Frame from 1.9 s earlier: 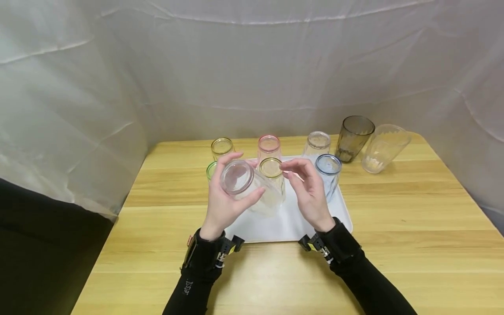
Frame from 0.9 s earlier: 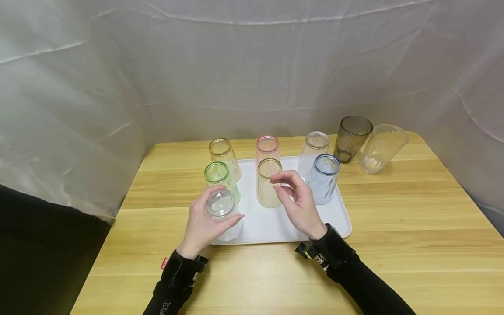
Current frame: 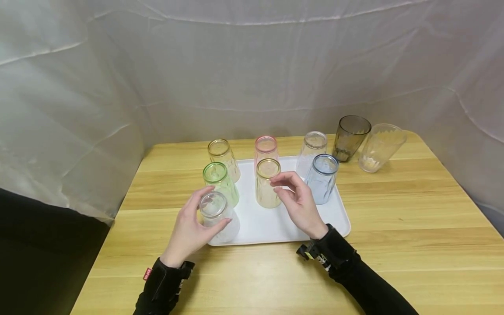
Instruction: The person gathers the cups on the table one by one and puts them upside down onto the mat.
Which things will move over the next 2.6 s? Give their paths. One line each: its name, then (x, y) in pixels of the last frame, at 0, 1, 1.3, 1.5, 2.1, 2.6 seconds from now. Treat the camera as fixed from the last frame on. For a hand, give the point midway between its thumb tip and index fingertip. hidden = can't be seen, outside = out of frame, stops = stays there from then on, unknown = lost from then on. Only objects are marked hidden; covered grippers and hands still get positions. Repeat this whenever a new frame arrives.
left hand: (219, 205) (218, 198) (231, 189) (255, 186) (333, 180) (351, 173)
right hand: (273, 185) (279, 188) (297, 188) (316, 185) (383, 169) (394, 153)

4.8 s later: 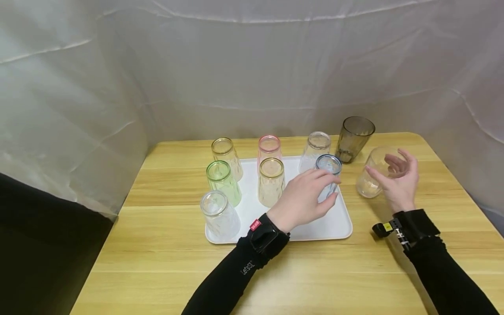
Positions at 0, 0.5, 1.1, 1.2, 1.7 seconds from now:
clear glass cup: (380, 172) (375, 178) (345, 172) (335, 171) (305, 172)
left hand: (335, 188) (319, 186) (294, 165) (289, 163) (283, 166)
right hand: (381, 160) (378, 162) (348, 154) (341, 152) (322, 150)

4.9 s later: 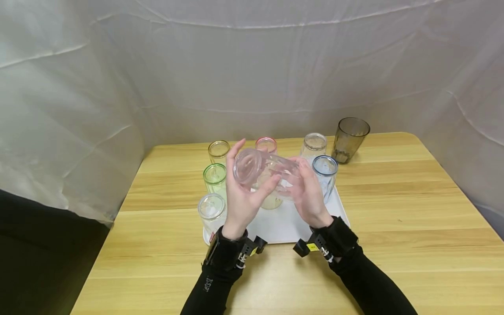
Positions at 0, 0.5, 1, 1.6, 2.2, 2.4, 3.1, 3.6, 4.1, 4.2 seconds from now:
clear glass cup: (268, 173) (268, 176) (271, 195) (273, 211) (273, 213) stops
left hand: (259, 157) (263, 164) (278, 186) (279, 201) (278, 201) (277, 200) (276, 199) (275, 197) (283, 182) (287, 176)
right hand: (291, 162) (292, 162) (298, 165) (294, 175) (294, 178) (293, 179) (291, 180) (296, 182) (325, 169) (333, 162)

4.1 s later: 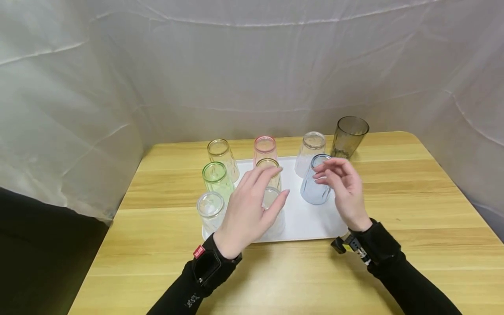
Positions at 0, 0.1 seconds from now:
right hand: (323, 167) (331, 161)

